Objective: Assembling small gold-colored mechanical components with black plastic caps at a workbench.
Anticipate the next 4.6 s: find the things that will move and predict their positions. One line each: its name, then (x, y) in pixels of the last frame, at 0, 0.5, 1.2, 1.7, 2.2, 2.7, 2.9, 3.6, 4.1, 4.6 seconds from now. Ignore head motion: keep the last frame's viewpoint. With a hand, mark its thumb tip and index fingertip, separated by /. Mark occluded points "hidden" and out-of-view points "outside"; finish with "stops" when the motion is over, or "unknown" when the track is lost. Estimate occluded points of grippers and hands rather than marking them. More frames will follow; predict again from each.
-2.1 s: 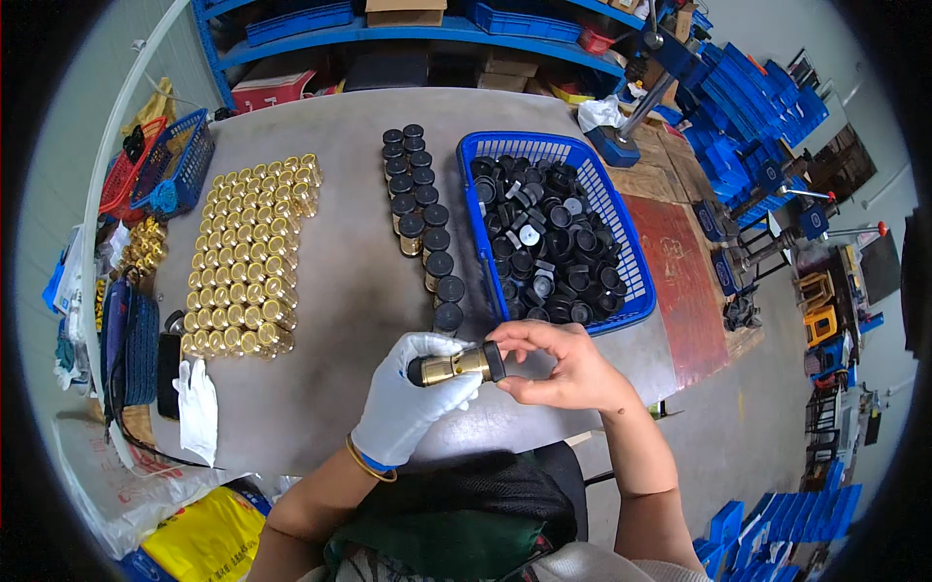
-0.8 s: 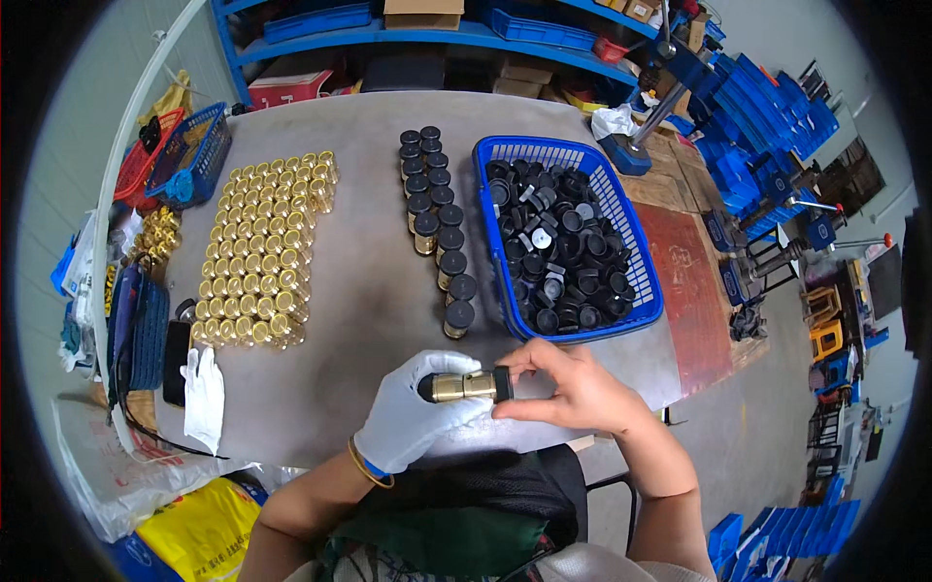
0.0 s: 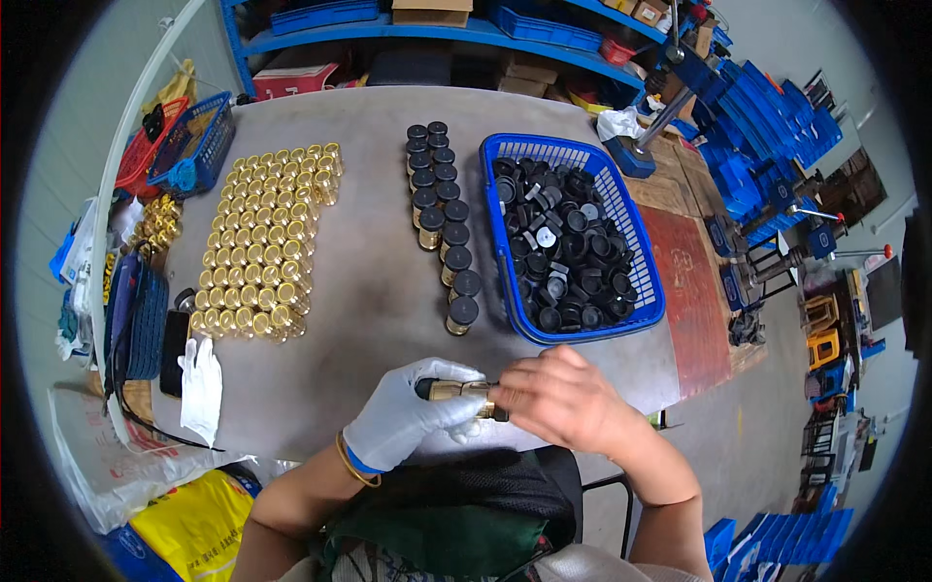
gold cylindrical component: (457, 391) (458, 402) (441, 373) (429, 262) stops
black plastic cap: (499, 409) (490, 389) (477, 359) (432, 244) stops
gold cylindrical component: (326, 188) (326, 188) (326, 188) (326, 188) (340, 203) (353, 217) (358, 223) (455, 349) (453, 365) (473, 379)
black plastic cap: hidden hidden hidden hidden hidden hidden (550, 288) (541, 287) (496, 368) (514, 384)
left hand: (478, 404)/(475, 385) (474, 416)/(472, 393) (451, 385)/(443, 335) (428, 268)/(410, 212) (356, 217)/(334, 169) (338, 204)/(341, 178) (352, 231)/(353, 212) (434, 332)/(458, 334) (472, 364)/(472, 356) (495, 391)/(489, 372)
right hand: (510, 420)/(501, 395) (506, 431)/(500, 406) (504, 363)/(506, 381) (533, 285)/(540, 282) (513, 215)/(527, 201) (548, 302)/(557, 287) (539, 301)/(549, 274) (529, 293)/(538, 286) (498, 393)/(494, 346) (507, 393)/(522, 363)

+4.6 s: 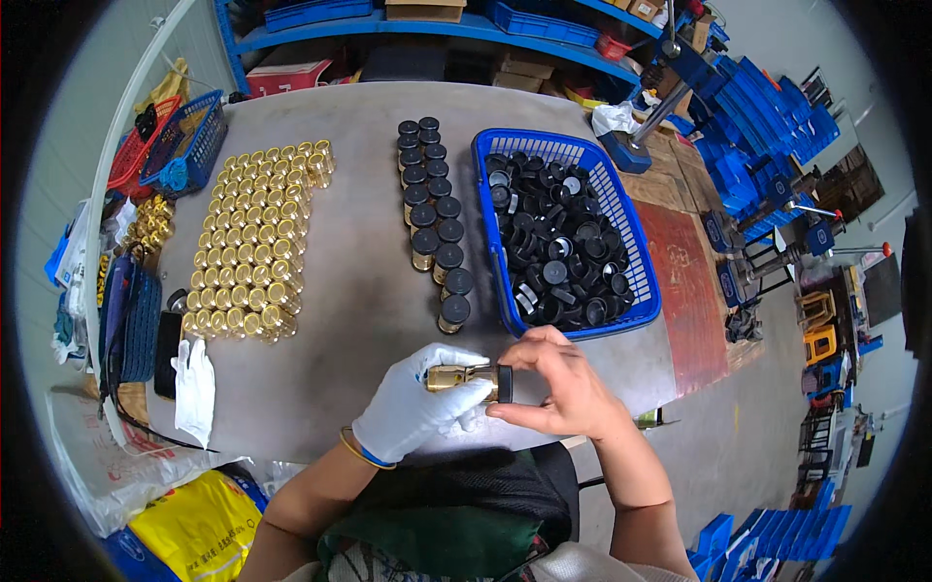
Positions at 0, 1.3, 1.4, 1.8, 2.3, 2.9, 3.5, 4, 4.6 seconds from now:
gold cylindrical component: (460, 380) (453, 368) (451, 367) (463, 383) (456, 380) (462, 398) (408, 296) (420, 283) (420, 283)
black plastic cap: (504, 384) (495, 370) (492, 371) (501, 378) (492, 389) (504, 400) (405, 282) (423, 266) (423, 266)
left hand: (485, 391)/(479, 371) (467, 370)/(452, 354) (465, 374)/(449, 355) (484, 398)/(460, 370) (470, 384)/(451, 365) (480, 403)/(458, 370) (418, 293)/(390, 242) (241, 321)/(228, 304) (192, 368)/(162, 366)
right hand: (496, 393)/(512, 362) (496, 351)/(476, 346) (492, 366)/(472, 349) (499, 399)/(482, 349) (491, 411)/(492, 368) (498, 417)/(500, 393) (532, 286)/(537, 300) stops

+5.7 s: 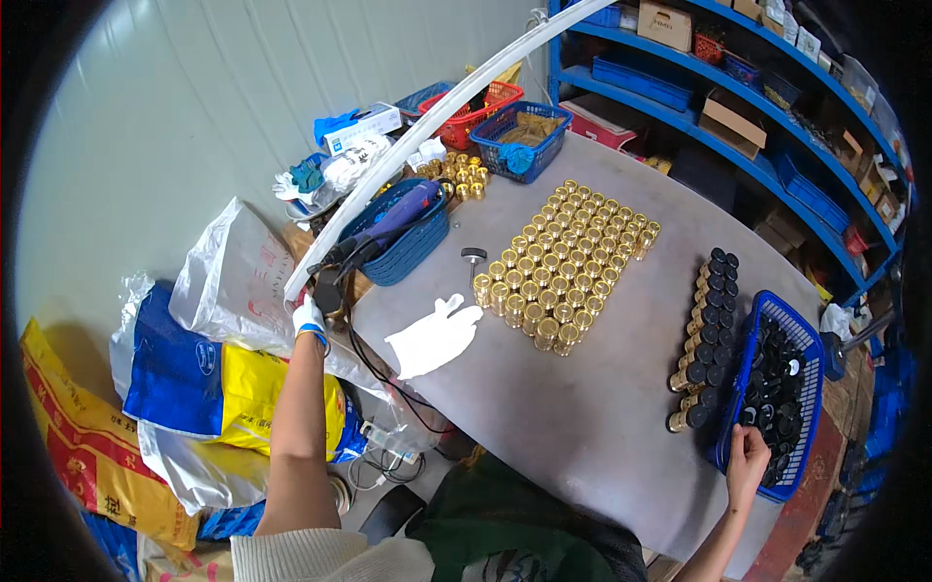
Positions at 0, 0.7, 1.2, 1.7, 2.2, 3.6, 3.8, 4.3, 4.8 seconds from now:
gold cylindrical component: (642, 244) (642, 244) (642, 244) (654, 316) (660, 419) (636, 471) (639, 469) (635, 478) (634, 480)
black plastic cap: hidden hidden hidden (747, 414) (752, 405) (664, 488) (666, 483) (666, 490) (664, 491)
left hand: (302, 290)/(317, 300) (302, 275)/(298, 268) (643, 273)/(645, 220) (636, 260)/(644, 241) (665, 389)/(660, 402) (656, 473)/(649, 474) (657, 477)/(657, 464) (650, 490)/(652, 471) (652, 488)/(651, 474)
right hand: (740, 427)/(736, 442) (738, 430)/(735, 441) (735, 424)/(732, 434) (741, 417)/(750, 408) (739, 422)/(748, 414) (650, 502)/(671, 473) (648, 506)/(669, 474) stops

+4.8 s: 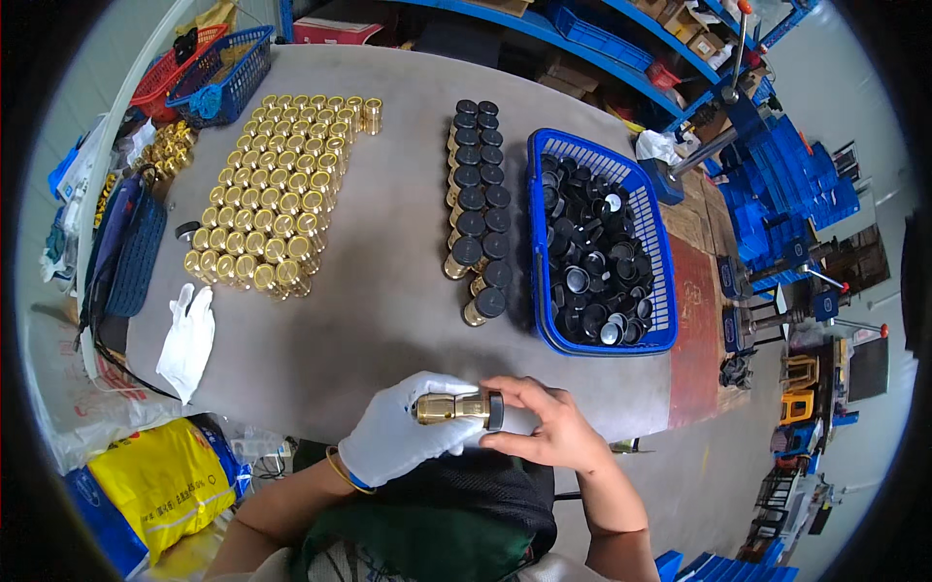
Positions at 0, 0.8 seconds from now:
gold cylindrical component: (451, 409) (477, 433)
black plastic cap: (495, 410) (516, 423)
left hand: (474, 415)/(469, 395) (494, 445)/(493, 411)
right hand: (486, 441)/(489, 391) (503, 438)/(512, 433)

